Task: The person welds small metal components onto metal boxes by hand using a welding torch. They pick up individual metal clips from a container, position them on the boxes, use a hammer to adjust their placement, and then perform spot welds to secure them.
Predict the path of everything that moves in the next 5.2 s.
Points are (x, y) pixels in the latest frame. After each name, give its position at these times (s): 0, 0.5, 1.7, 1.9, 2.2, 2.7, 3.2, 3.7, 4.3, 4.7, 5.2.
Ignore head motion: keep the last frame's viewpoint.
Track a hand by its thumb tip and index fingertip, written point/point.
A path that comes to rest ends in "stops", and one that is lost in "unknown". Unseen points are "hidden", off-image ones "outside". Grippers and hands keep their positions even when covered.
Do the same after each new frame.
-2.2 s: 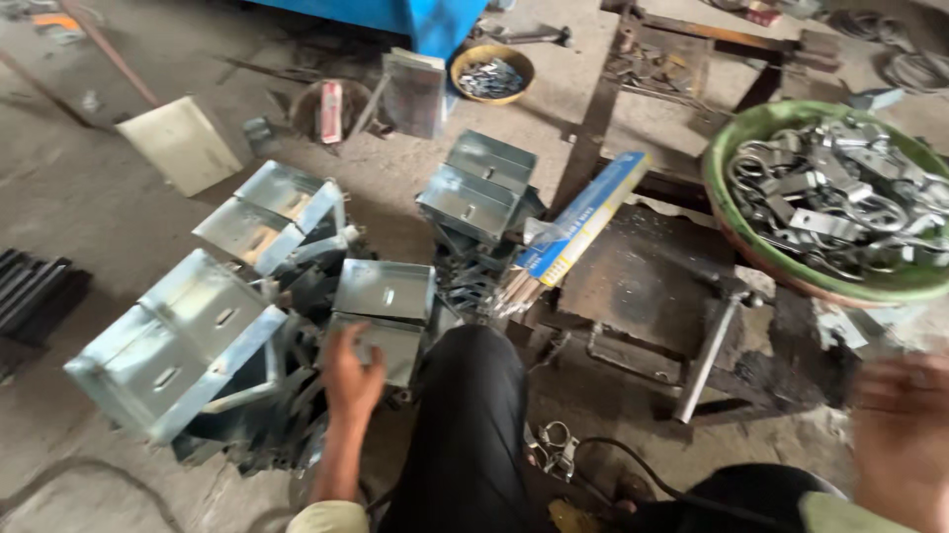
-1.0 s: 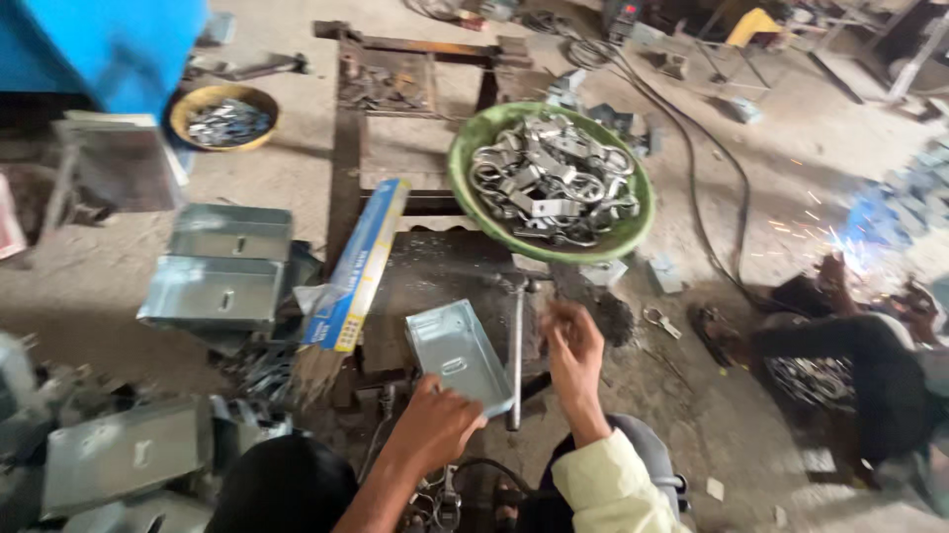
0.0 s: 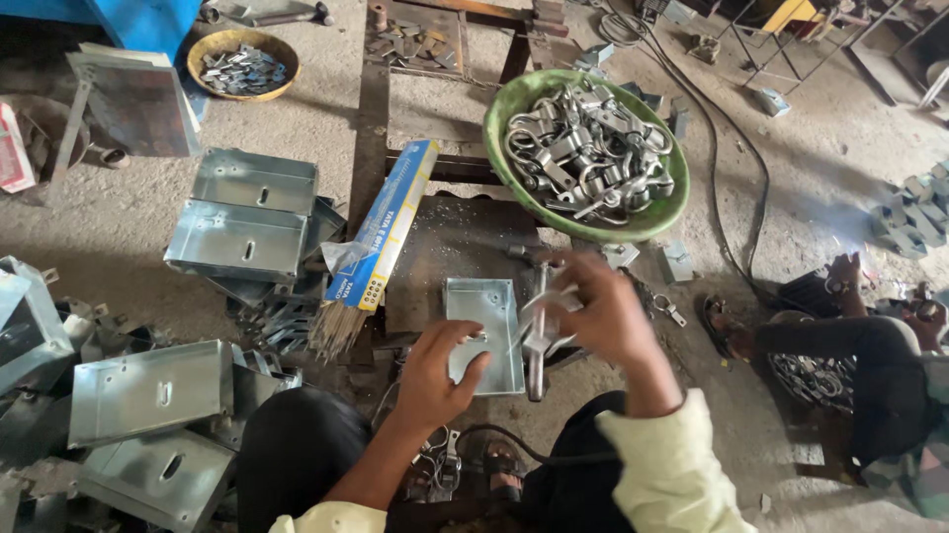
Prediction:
galvanized metal box: (483, 335) (481, 314) (478, 327) (477, 333) (476, 333) (482, 337) (483, 333) (479, 329) (472, 329) (462, 269) (465, 273)
metal clip with ring: (546, 318) (444, 349) (474, 334) (468, 339) (471, 337) (485, 340) (490, 339) (486, 333) (473, 338) hidden hidden
steel-handled hammer: (538, 314) (538, 314) (538, 314) (538, 314) (551, 312) (572, 435) (524, 380) (538, 363) (578, 353) (599, 394) (519, 345)
left hand: (491, 359)/(481, 330) (433, 324)/(442, 318) (475, 383)/(483, 372) (493, 397)/(476, 376) (502, 406)/(481, 367) (507, 408)/(493, 370) (508, 410)/(495, 372) (498, 402)/(491, 373) (501, 394)/(483, 377) (468, 216)/(468, 217) (486, 212)/(461, 238)
right hand: (545, 304)/(544, 261) (465, 371)/(464, 348) (504, 326)/(504, 313) (525, 325)/(547, 319) (519, 336)/(526, 338) (567, 459)/(574, 420) (565, 408)/(567, 384) (541, 395)/(545, 360) (578, 388)/(586, 348) (587, 433)/(606, 384) (526, 387)/(532, 349)

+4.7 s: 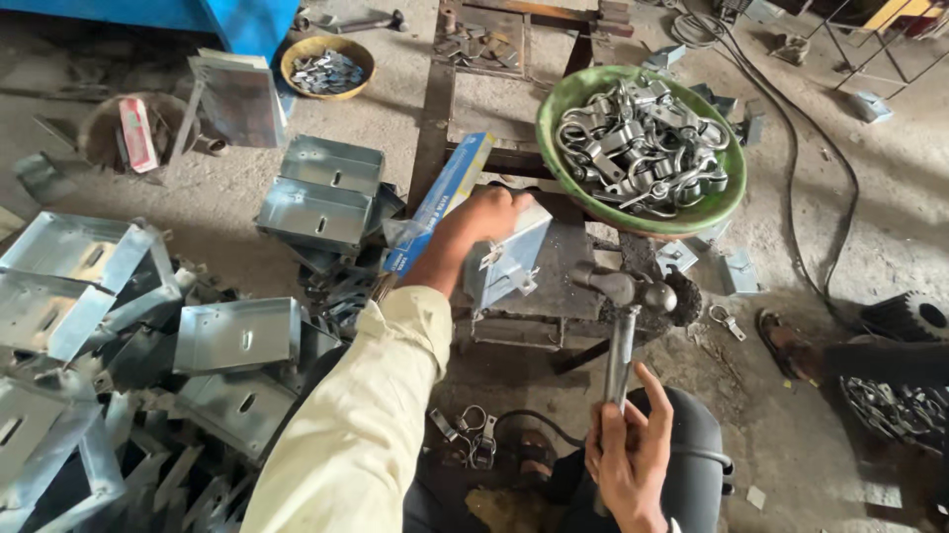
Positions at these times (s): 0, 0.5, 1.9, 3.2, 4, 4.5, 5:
steel-handled hammer: (620, 360) (552, 316) (589, 280) stops
red and black electrode holder: (727, 471) (727, 471) (727, 471) (569, 297) (530, 275) stops
left hand: (517, 208)/(518, 210) (534, 204)/(510, 228) (473, 310)/(463, 322) (505, 251)/(504, 244) stops
right hand: (611, 407)/(634, 365) (557, 363)/(567, 330) (778, 430)/(757, 437) (574, 316)/(566, 309) (512, 302)/(536, 285) stops

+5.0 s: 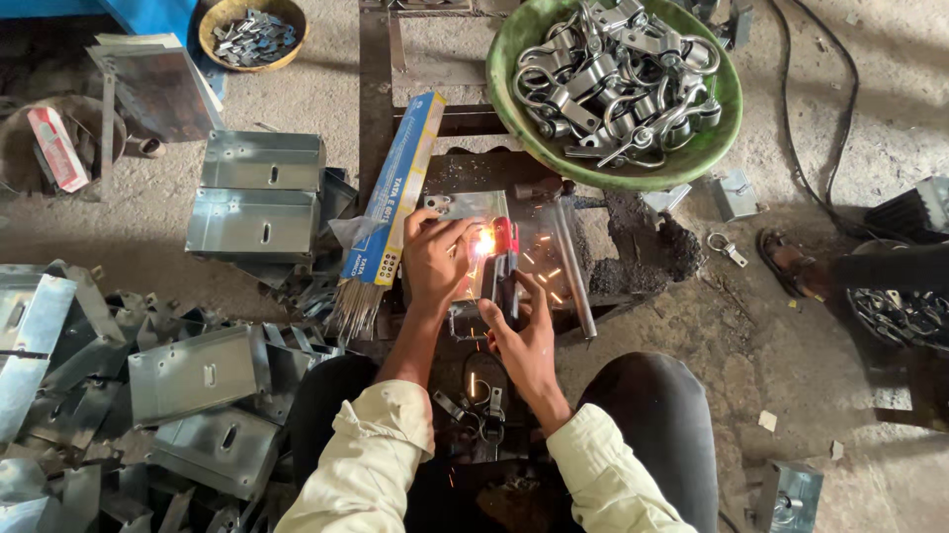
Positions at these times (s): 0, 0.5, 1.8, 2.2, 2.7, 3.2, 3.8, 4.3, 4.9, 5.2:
galvanized metal box: (474, 244) (474, 244) (474, 244) (466, 238) (511, 288) (551, 348) (536, 357) (565, 354) (523, 276) (525, 281)
metal clip with ring: (471, 234) (471, 234) (471, 234) (466, 220) (516, 266) (568, 361) (531, 370) (555, 366) (524, 259) (529, 264)
red and black electrode holder: (504, 266) (499, 268) (754, 418) (724, 438) (796, 502) (796, 502) (796, 502) (759, 468) (736, 447) (787, 393)
left hand: (466, 233)/(471, 219) (464, 234)/(469, 220) (494, 286)/(431, 267) (521, 287)/(430, 279) (435, 331)/(506, 317) (472, 392)/(561, 367) (457, 398)/(558, 379) (475, 392)/(566, 374) (457, 301)/(444, 213) (350, 294)/(333, 283)
right hand: (485, 306)/(515, 273) (481, 304)/(513, 271) (768, 435)/(739, 430) (753, 438)/(752, 456) (680, 465)/(688, 451) (571, 373)/(659, 318) (743, 459)/(790, 459) (712, 468)/(728, 466) (744, 444)/(685, 455) (821, 410)/(782, 380)

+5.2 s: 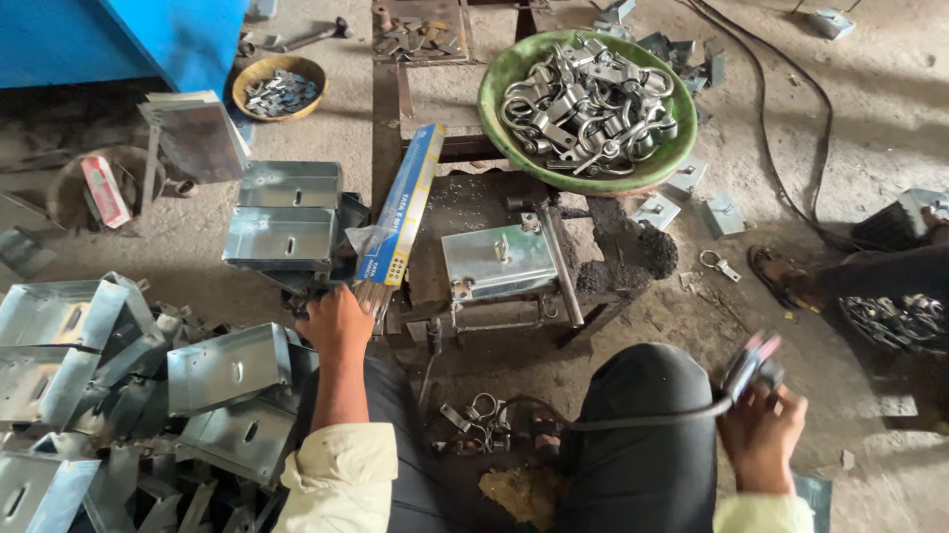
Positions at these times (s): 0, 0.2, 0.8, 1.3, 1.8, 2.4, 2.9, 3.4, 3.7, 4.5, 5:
red and black electrode holder: (749, 372) (770, 293) (584, 281) (600, 275) (532, 292) (533, 279) (580, 282) (645, 302) (563, 318) (571, 315) (576, 312)
welding rod: hidden hidden (380, 342) (379, 324) (442, 454) (507, 413) (522, 379) (514, 303) (434, 307) (419, 316) (433, 292)
left hand: (367, 304)/(354, 295) (359, 312)/(356, 306) (405, 401)/(408, 399) (380, 372)/(385, 368) (484, 505)/(485, 495) (489, 448)/(498, 428) (549, 329)/(556, 300) (491, 302)/(499, 286) (479, 302)/(480, 288) (464, 302)/(476, 287) (458, 287)/(452, 273)
right hand: (786, 389)/(751, 366) (753, 317)/(749, 298) (556, 315)/(573, 287) (573, 303)/(588, 307) (514, 315)/(537, 285) (514, 307)/(535, 281) (565, 316)/(598, 283) (612, 323)/(623, 296) (560, 360)/(548, 316) (567, 359)/(555, 323) (562, 350)/(566, 318)

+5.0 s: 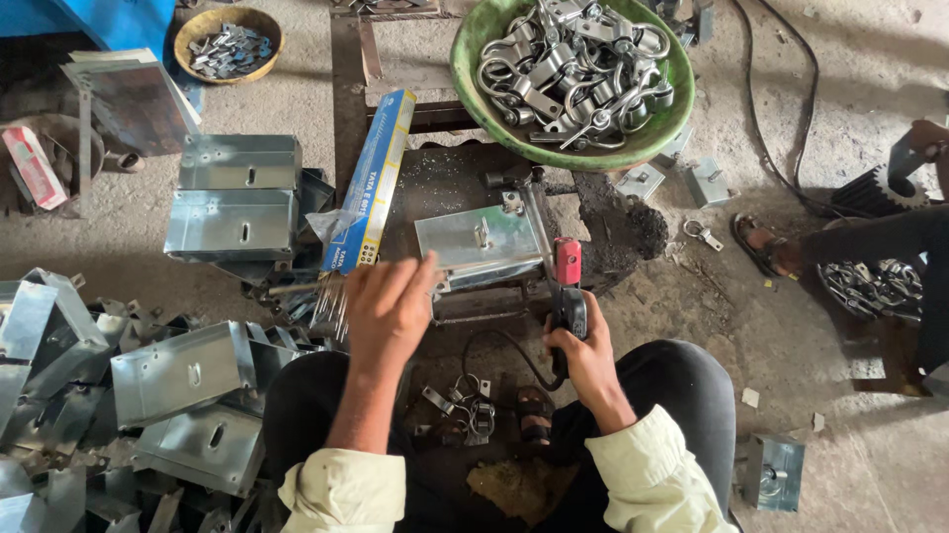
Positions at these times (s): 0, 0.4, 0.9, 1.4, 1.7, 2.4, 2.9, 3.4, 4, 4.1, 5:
red and black electrode holder: (568, 295) (563, 297) (561, 299) (670, 370) (730, 368) (724, 352) (789, 365) (663, 323) (595, 324) (591, 325) (646, 347)
welding rod: (408, 275) (402, 277) (403, 276) (550, 247) (683, 268) (707, 264) (739, 280) (588, 212) (550, 238) (546, 235) (581, 240)
left hand: (437, 271)/(430, 255) (404, 277)/(416, 263) (406, 272)/(412, 259) (412, 266)/(390, 225) (434, 302)/(393, 217) (424, 278)/(385, 202) (392, 260)/(377, 223) (557, 492)/(570, 448) (370, 314)/(326, 279) (352, 296)/(313, 264) (339, 288)/(324, 266)
right hand: (552, 334)/(556, 298) (550, 340)/(551, 304) (546, 342)/(551, 304) (629, 414)/(662, 370) (660, 385)/(765, 367) (659, 369)/(743, 350) (718, 371)/(773, 359) (608, 361)/(689, 308) (561, 360)/(628, 300) (560, 362)/(625, 300) (594, 381)/(670, 333)

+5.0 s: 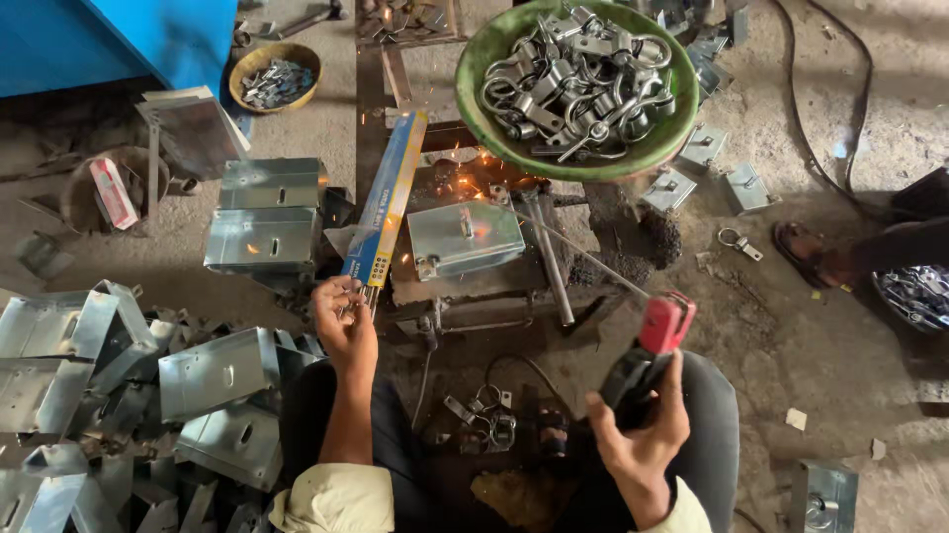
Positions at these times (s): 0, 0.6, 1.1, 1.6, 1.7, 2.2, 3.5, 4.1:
red and black electrode holder: (647, 357) (642, 361) (642, 357) (663, 352) (668, 350) (676, 354) (661, 348) (661, 347)
welding rod: (578, 250) (568, 264) (574, 267) (580, 264) (583, 264) (606, 251) (582, 264) (575, 266)
left hand: (363, 301)/(348, 281) (372, 302)/(365, 288) (371, 307)/(365, 289) (374, 303)/(366, 290) (373, 303)/(366, 289) (374, 301)/(367, 286) (375, 306)/(371, 288) (386, 306)/(383, 284)
right hand: (594, 391)/(672, 343) (598, 395)/(667, 350) (602, 391)/(660, 344) (635, 375)/(653, 347) (636, 375)/(653, 348) (628, 382)/(686, 343) (630, 378)/(659, 337) (634, 378)/(657, 333)

